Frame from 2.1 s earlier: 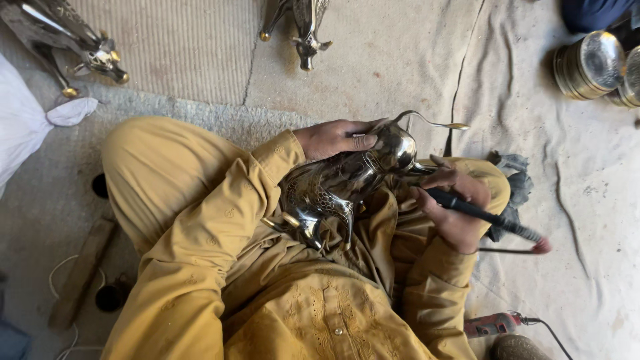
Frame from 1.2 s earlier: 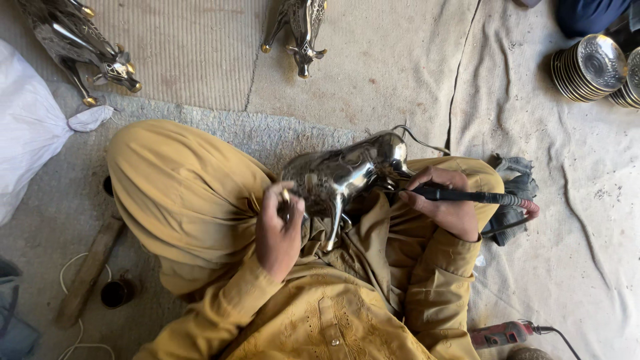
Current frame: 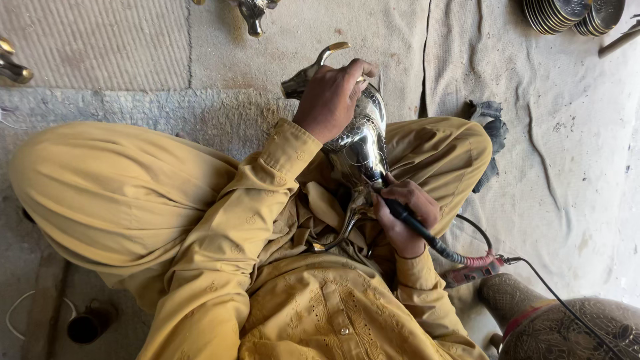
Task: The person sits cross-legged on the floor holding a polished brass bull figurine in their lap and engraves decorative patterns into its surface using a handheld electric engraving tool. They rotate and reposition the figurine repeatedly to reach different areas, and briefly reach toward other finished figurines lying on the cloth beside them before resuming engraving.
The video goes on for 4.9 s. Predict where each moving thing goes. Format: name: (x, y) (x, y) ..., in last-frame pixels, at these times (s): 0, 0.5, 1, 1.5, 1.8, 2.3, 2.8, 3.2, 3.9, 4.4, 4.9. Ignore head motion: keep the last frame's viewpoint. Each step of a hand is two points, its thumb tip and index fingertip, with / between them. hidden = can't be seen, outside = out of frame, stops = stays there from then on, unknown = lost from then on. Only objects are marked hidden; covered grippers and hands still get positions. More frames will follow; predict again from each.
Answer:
left hand: (364, 83)/(371, 73) (363, 84)/(372, 80) (362, 84)/(371, 81) (359, 84)/(370, 81) (360, 83)/(370, 75) (359, 163)/(377, 100) (360, 165)/(377, 107) stops
right hand: (377, 193)/(386, 194) (383, 184)/(392, 186) (376, 191)/(383, 192) (375, 190)/(385, 190) (381, 180)/(390, 182) (379, 181)/(388, 182) (377, 182)/(386, 182) (378, 184)/(388, 186) (376, 188)/(383, 189) (373, 190)/(380, 191) (379, 188)/(386, 191)

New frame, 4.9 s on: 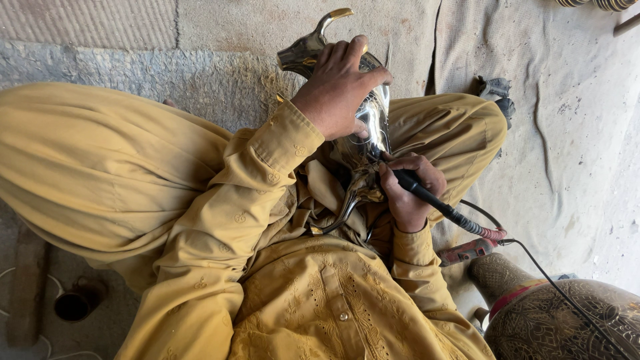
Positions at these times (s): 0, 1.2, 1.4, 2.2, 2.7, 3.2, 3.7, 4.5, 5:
black handheld engraving tool with flexible shaft: (417, 189) (414, 184) (418, 184) (412, 186) (414, 184) (406, 182) (403, 182) (400, 177) (399, 171)
left hand: (364, 137)/(386, 77) (366, 137)/(384, 79) (367, 138)/(385, 81) (367, 136)/(386, 80) (367, 134)/(387, 77) (363, 79)/(385, 67) stops
right hand: (385, 163)/(392, 166) (381, 159)/(390, 159) (384, 159)/(393, 160) (377, 162)/(386, 162) (377, 158)/(387, 156) (371, 159)/(381, 160) (369, 163)/(376, 161) (362, 158)/(372, 152) (362, 152)/(372, 148)

